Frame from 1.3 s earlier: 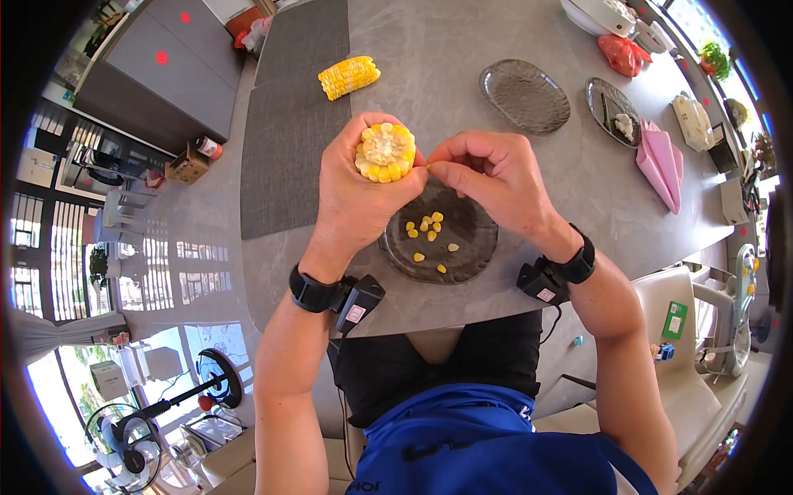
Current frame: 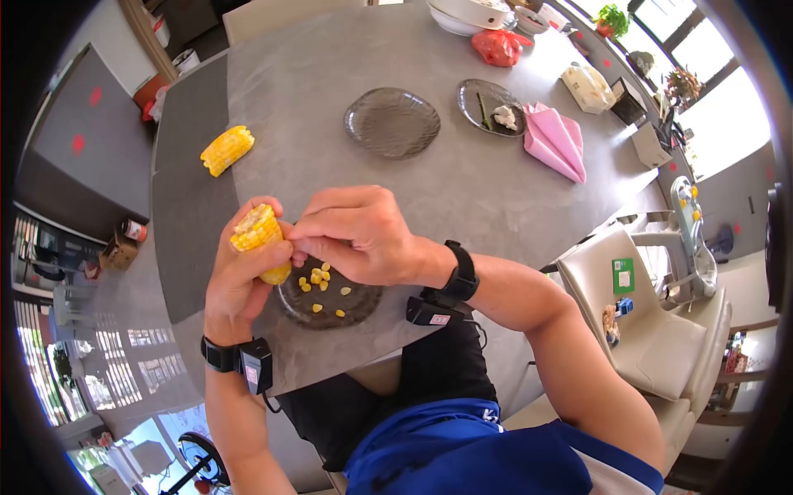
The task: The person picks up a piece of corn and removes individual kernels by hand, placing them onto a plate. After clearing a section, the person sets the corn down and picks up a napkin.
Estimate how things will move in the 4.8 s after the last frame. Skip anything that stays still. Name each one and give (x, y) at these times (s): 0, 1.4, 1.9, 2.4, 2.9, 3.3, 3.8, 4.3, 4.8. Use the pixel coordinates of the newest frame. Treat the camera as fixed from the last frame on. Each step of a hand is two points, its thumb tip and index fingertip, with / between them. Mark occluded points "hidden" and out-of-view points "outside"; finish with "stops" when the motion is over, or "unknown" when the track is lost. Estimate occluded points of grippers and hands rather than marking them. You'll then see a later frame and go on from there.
piece of yellow corn on the cob: (260, 240) (262, 217) (267, 217) (273, 219) (275, 218) (266, 226) (272, 226) (273, 229) (260, 215)
left hand: (288, 247)/(278, 207) (245, 225)/(268, 187) (269, 232)/(277, 186) (261, 213)/(278, 187) (271, 218)/(281, 187) (298, 243)/(283, 197) (300, 245)/(287, 200) (300, 245)/(293, 208) (272, 232)/(274, 188)
right hand: (305, 239)/(296, 237) (403, 169)/(400, 152) (294, 227)/(296, 208) (305, 210)/(304, 205) (307, 210)/(308, 204) (308, 221)/(307, 217) (310, 225)/(310, 223) (315, 224)/(312, 228) (313, 246)/(308, 241)

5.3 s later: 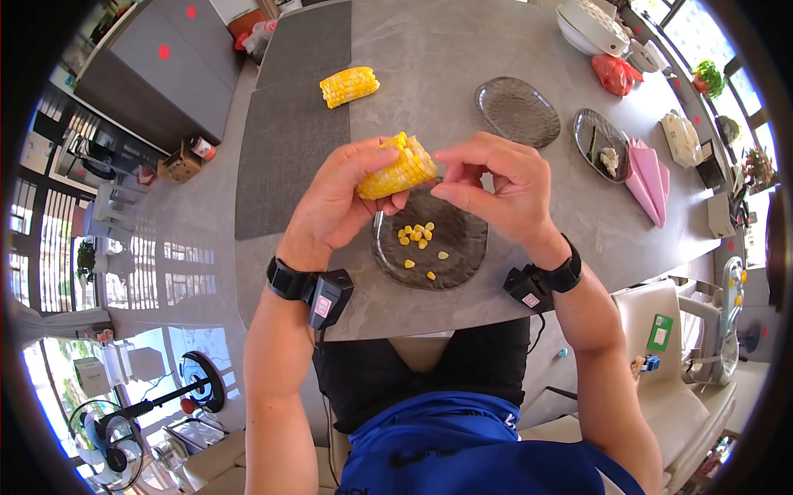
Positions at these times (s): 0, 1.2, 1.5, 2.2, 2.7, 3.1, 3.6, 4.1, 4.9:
piece of yellow corn on the cob: (398, 168) (404, 183) (401, 179) (406, 182) (404, 180) (404, 181) (400, 178) (397, 179) (402, 188)
left hand: (389, 147)/(421, 152) (405, 162)/(420, 180) (406, 159)/(421, 173) (412, 167)/(425, 172) (405, 166)/(420, 169) (408, 167)/(422, 168) (403, 164)/(418, 163) (405, 167)/(418, 164) (409, 178)/(422, 179)
right hand: (439, 189)/(439, 164) (439, 174)/(432, 175) (439, 176)/(432, 171) (442, 170)/(434, 178) (438, 173)/(435, 172) (441, 171)/(432, 171) (443, 187)/(441, 181) (433, 194)/(443, 194) (442, 189)/(434, 188)

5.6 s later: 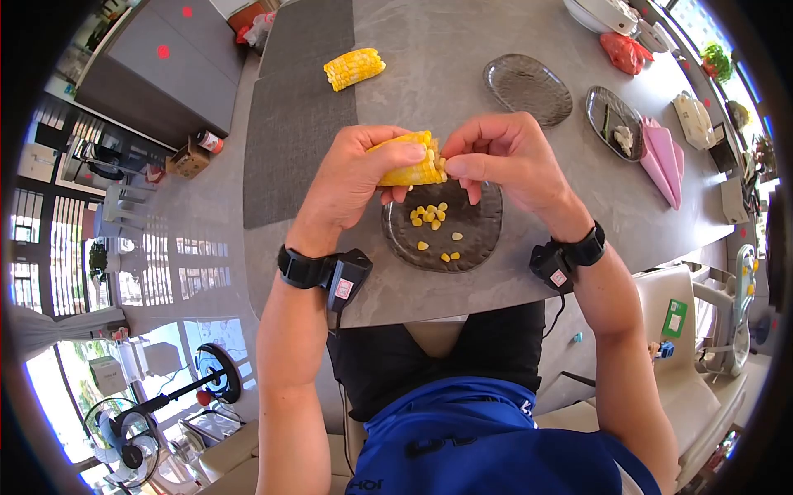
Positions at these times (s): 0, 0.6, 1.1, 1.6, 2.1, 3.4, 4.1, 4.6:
piece of yellow corn on the cob: (410, 161) (405, 152) (407, 156) (407, 159) (414, 170) (406, 156) (398, 145) (407, 150)
left hand: (418, 147)/(429, 149) (404, 134)/(425, 142) (413, 134)/(425, 142) (407, 134)/(426, 143) (415, 142)/(432, 151) (404, 125)/(422, 147) (388, 112)/(409, 135) (401, 117)/(418, 139)
right hand: (451, 161)/(449, 163) (448, 191)/(452, 186) (443, 171)/(446, 159) (449, 164)/(440, 148) (453, 163)/(446, 156) (444, 158)/(437, 157) (449, 174)/(447, 167) (439, 173)/(447, 158)

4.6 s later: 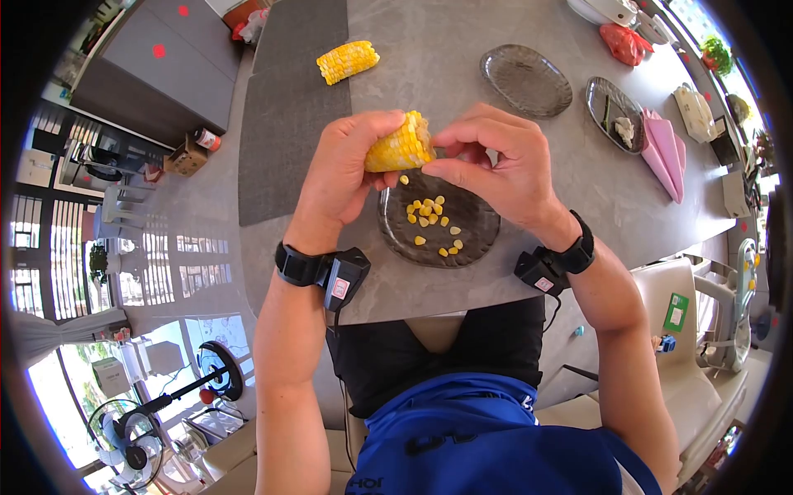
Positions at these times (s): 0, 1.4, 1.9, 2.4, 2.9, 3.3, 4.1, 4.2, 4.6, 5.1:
piece of yellow corn on the cob: (400, 144) (386, 133) (401, 146) (401, 142) (404, 136) (392, 132) (403, 142) (404, 140) (394, 131) (405, 141)
left hand: (393, 110)/(412, 132) (369, 98)/(396, 115) (394, 108)/(412, 136) (393, 104)/(411, 133) (391, 100)/(412, 128) (374, 94)/(401, 119) (397, 105)/(416, 135) (401, 105)/(420, 134) (372, 90)/(407, 120) (399, 103)/(421, 138)
right hand: (434, 166)/(441, 151) (436, 184)/(445, 169) (439, 155)/(436, 148) (440, 150)/(436, 142) (446, 149)/(442, 144) (433, 181)/(438, 163) (442, 149)/(437, 147) (447, 143)/(440, 143) (440, 167)/(440, 167) (433, 161)/(445, 145)

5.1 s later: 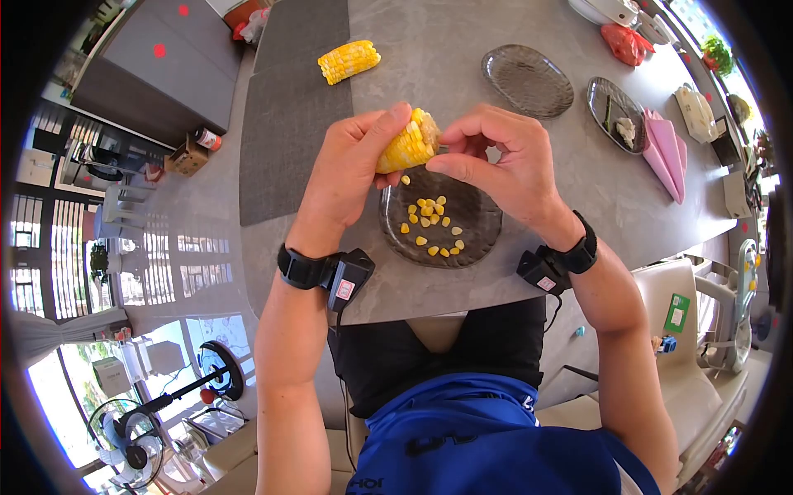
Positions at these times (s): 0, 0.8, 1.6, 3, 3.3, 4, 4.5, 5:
piece of yellow corn on the cob: (406, 141) (403, 135) (397, 133) (409, 143) (409, 144) (385, 127) (394, 137) (399, 143)
left hand: (401, 104)/(422, 138) (386, 96)/(417, 131) (372, 92)/(417, 120) (402, 106)/(423, 141) (406, 109)/(424, 142) (364, 91)/(391, 119) (371, 96)/(407, 122) (395, 116)/(419, 130)
right hand: (435, 161)/(447, 145) (445, 154)/(452, 151) (444, 160)/(445, 139) (445, 152)/(442, 139) (451, 145)/(447, 139) (474, 124)/(472, 124) (635, 118)/(633, 113) (459, 160)/(469, 133)

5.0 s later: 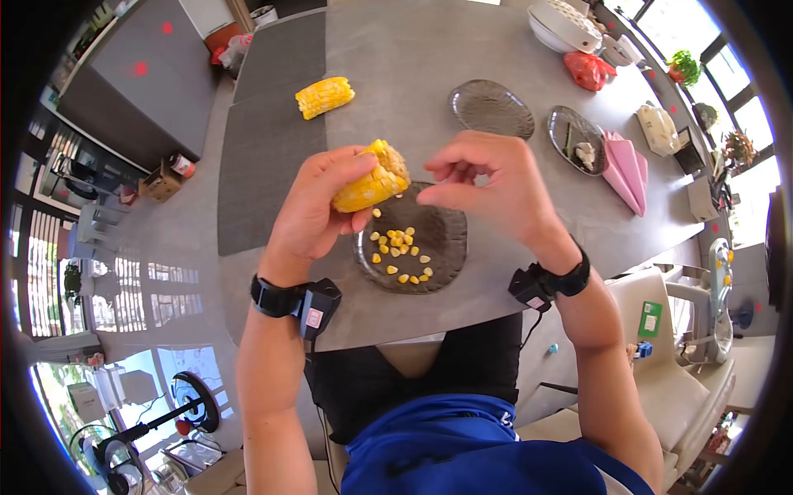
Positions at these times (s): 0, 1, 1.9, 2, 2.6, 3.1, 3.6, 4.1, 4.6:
left hand: (369, 153)/(390, 166) (378, 156)/(394, 174) (387, 163)/(401, 177) (385, 163)/(401, 179) (383, 158)/(399, 179) (381, 160)/(396, 180) (382, 155)/(396, 182) (363, 142)/(383, 160) (373, 152)/(389, 174)
right hand: (426, 193)/(435, 168) (419, 180)/(406, 172) (412, 188)/(416, 179) (413, 187)/(411, 177) (408, 191)/(408, 182) (413, 182)/(405, 176) (419, 189)/(415, 182) (409, 243)/(408, 231) (410, 196)/(413, 179)

